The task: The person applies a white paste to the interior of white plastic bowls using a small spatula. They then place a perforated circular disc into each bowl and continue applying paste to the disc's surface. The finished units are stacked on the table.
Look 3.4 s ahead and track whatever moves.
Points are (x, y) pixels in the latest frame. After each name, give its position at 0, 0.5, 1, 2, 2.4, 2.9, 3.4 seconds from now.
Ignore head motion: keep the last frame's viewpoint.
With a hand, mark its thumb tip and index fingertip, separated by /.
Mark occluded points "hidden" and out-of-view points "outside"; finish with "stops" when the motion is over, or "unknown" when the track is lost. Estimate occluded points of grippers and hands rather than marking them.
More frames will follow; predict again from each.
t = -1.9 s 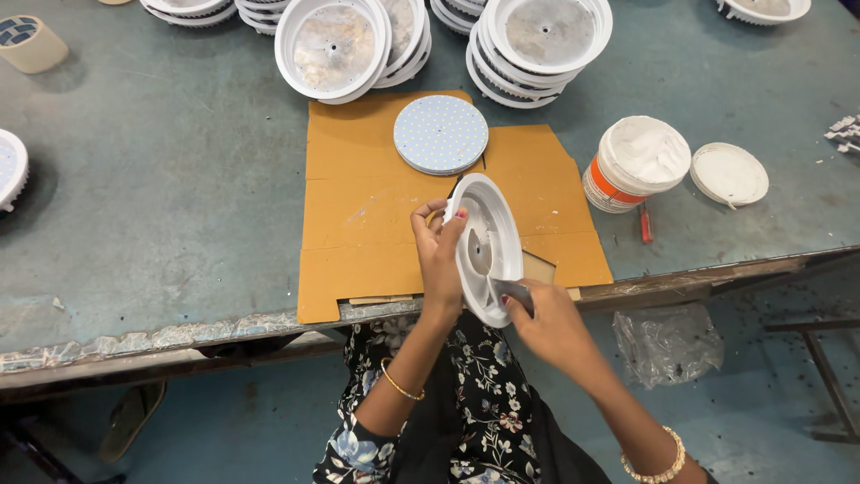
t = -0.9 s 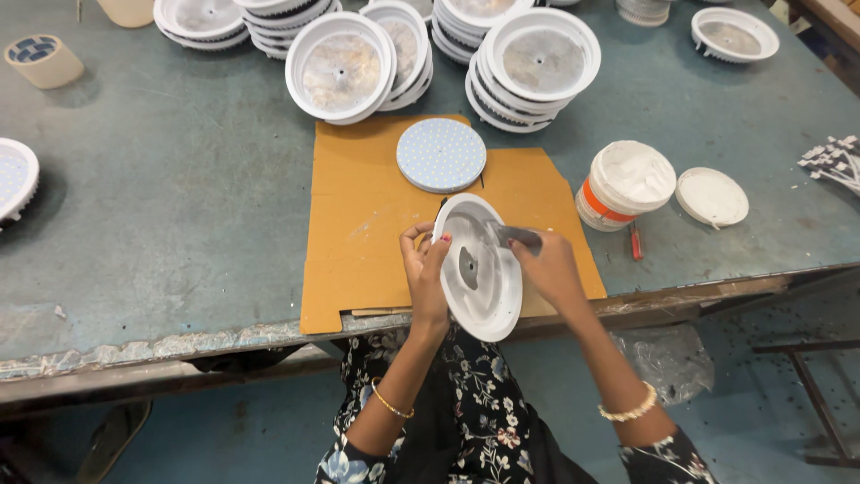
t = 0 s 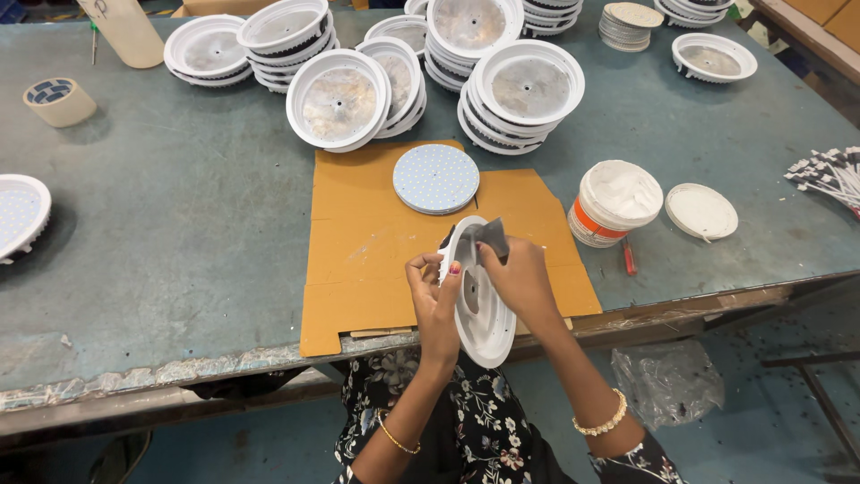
small metal spatula: (490, 238) (504, 241) (467, 294) (486, 256) (509, 295) (501, 325) (501, 317)
left hand: (454, 269)/(443, 260) (446, 259)/(434, 246) (433, 245)/(426, 235) (429, 245)/(421, 237) (433, 249)/(423, 241) (440, 264)/(425, 255) (438, 261)/(423, 252)
right hand: (481, 248)/(488, 251) (493, 245)/(500, 254) (483, 309)/(450, 285) (496, 263)/(482, 248) (511, 301)/(495, 282) (512, 329)/(496, 310) (513, 326)/(497, 306)

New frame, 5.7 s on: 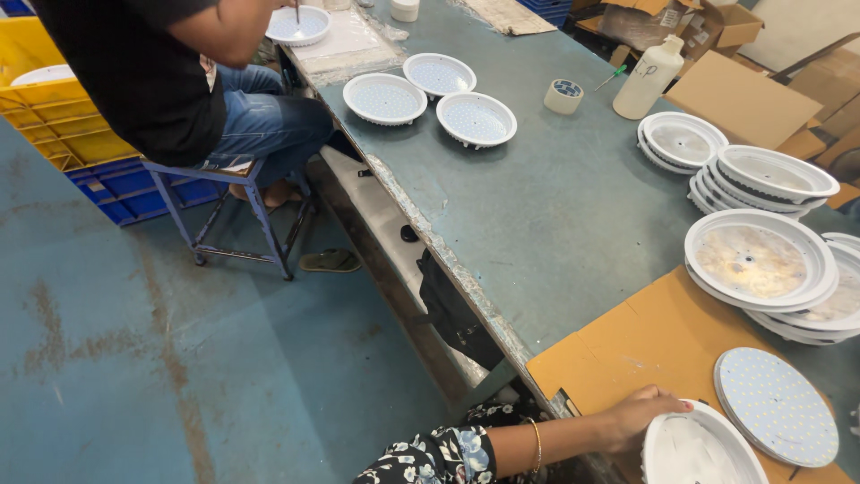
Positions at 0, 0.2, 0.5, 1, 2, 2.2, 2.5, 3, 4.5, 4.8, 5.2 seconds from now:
white plastic bowl: (701, 454) (705, 463) outside outside (613, 435) (613, 437) (608, 434) (634, 452) outside stops
left hand: (685, 408)/(682, 418) (685, 406)/(688, 419) (668, 414)/(675, 418) (657, 414)/(670, 411) (619, 372)/(619, 364) (614, 371)/(616, 366) (599, 366)/(603, 362) (618, 380)/(620, 378) (784, 452)/(808, 375) (794, 480)/(800, 379) outside/(810, 391)

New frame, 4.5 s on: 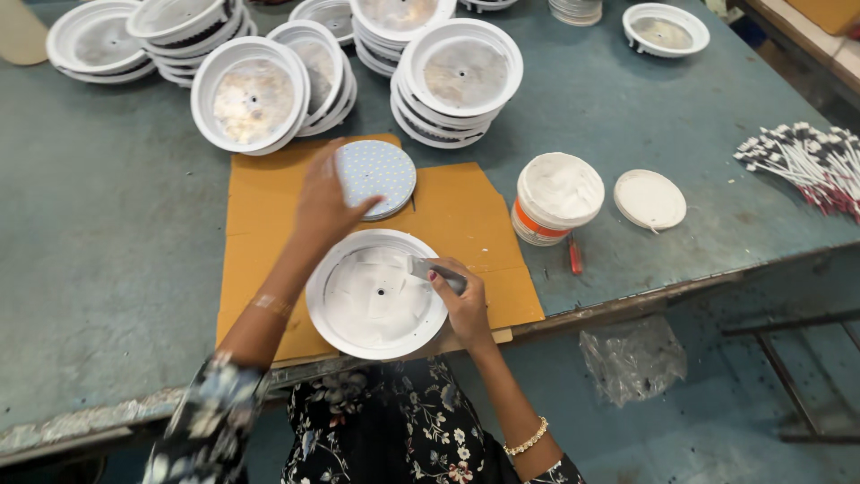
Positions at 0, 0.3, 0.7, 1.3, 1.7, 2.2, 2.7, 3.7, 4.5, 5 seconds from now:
small metal spatula: (434, 273) (439, 273) (441, 271) (442, 271) (443, 270) (443, 270) (442, 268) (560, 177) (579, 169) (608, 155)
dotted pale blue disc with metal back: (372, 176) (372, 177) (376, 178) (371, 177) (372, 177) (361, 146) (275, 295) (236, 338) (257, 340) (444, 310)
left hand: (381, 199)/(338, 143) (414, 196)/(363, 136) (422, 196)/(371, 138) (421, 198)/(366, 145) (420, 198)/(371, 137) (382, 134)/(348, 102) (182, 319)/(243, 258) (141, 362)/(204, 309) (167, 355)/(235, 295) (378, 285)/(444, 264)
right hand: (431, 274)/(426, 268) (435, 276)/(429, 269) (438, 276)/(433, 269) (438, 274)/(433, 268) (439, 275)/(433, 269) (439, 275)/(433, 268) (435, 275)/(433, 268) (564, 180)/(552, 171) (591, 173)/(577, 164) (610, 154)/(601, 145)

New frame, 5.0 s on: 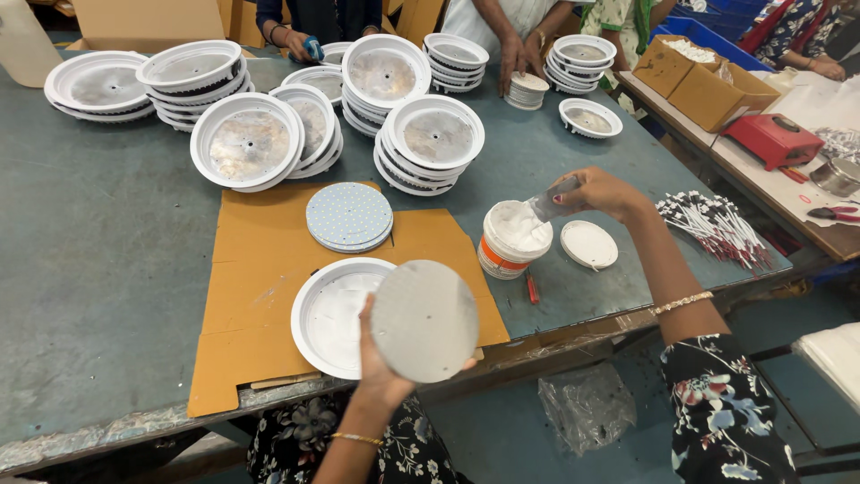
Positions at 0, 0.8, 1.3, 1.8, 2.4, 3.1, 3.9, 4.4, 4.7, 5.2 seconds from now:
small metal spatula: (554, 200) (464, 266) (490, 267) (488, 261) (461, 302) (460, 308) (468, 320) (477, 302) (463, 310) (464, 286)
dotted pale blue disc with metal back: (425, 321) (444, 289) (440, 292) (453, 294) (453, 293) (433, 296) (438, 288) (422, 285) stops
left hand: (366, 297)/(424, 282) (398, 274)/(442, 256) (405, 291)/(435, 276) (442, 290)/(456, 270) (429, 271)/(459, 274) (388, 270)/(426, 260) (425, 287)/(438, 269) (394, 286)/(417, 264) (401, 293)/(417, 262) (414, 296)/(418, 257)
right hand: (556, 199)/(548, 193) (475, 281)/(464, 251) (490, 265)/(492, 267) (477, 266)/(480, 259) (468, 313)/(456, 292) (478, 319)/(457, 295) (460, 322)/(464, 320) (471, 303)/(469, 300) (452, 308)/(457, 319) (459, 285)/(461, 289)

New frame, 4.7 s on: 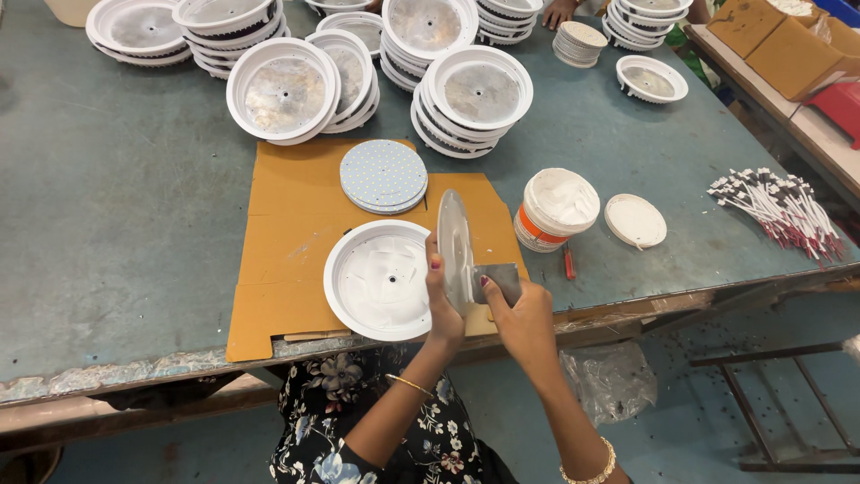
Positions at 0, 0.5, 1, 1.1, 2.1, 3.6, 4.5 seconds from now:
small metal spatula: (494, 282) (498, 259) (482, 280) (483, 280) (464, 260) (496, 265) (480, 288)
dotted pale blue disc with metal back: (454, 253) (457, 255) (453, 260) (453, 259) (449, 276) (446, 286) (445, 286)
left hand: (433, 261)/(451, 230) (447, 265)/(452, 224) (436, 264)/(452, 236) (435, 262)/(453, 237) (405, 250)/(449, 241) (401, 261)/(453, 254) (405, 266)/(447, 253)
right hand: (484, 280)/(488, 291) (493, 257)/(494, 261) (474, 280)/(478, 279) (475, 282)/(479, 280) (470, 265)/(450, 244) (491, 268)/(482, 252) (481, 291)/(476, 274)

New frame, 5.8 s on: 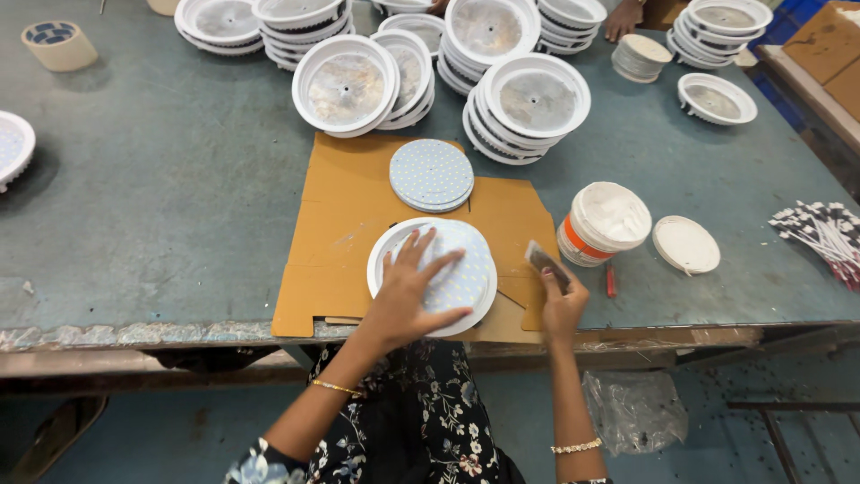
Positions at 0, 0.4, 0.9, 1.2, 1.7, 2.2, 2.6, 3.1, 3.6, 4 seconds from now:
white plastic bowl: (430, 276) (430, 276) (430, 276) (430, 276) (430, 276) (408, 266) (294, 260) (61, 252) outside outside
small metal spatula: (546, 263) (550, 262) (554, 262) (561, 257) (556, 248) (560, 256) (559, 249) (556, 249) (556, 252) (557, 258)
dotted pale blue disc with metal back: (445, 272) (431, 272) (425, 269) (425, 269) (425, 269) (407, 268) (300, 259) (74, 256) outside outside
left hand: (467, 312)/(456, 254) (461, 317)/(462, 276) unknown
right hand: (545, 270)/(546, 259) (551, 268)/(552, 257) (555, 269)/(562, 258) (561, 263)/(575, 253) (543, 241)/(552, 232) (561, 263)/(568, 254) (552, 246)/(562, 236) (555, 250)/(562, 240) (561, 257)/(565, 247) (556, 268)/(559, 254)

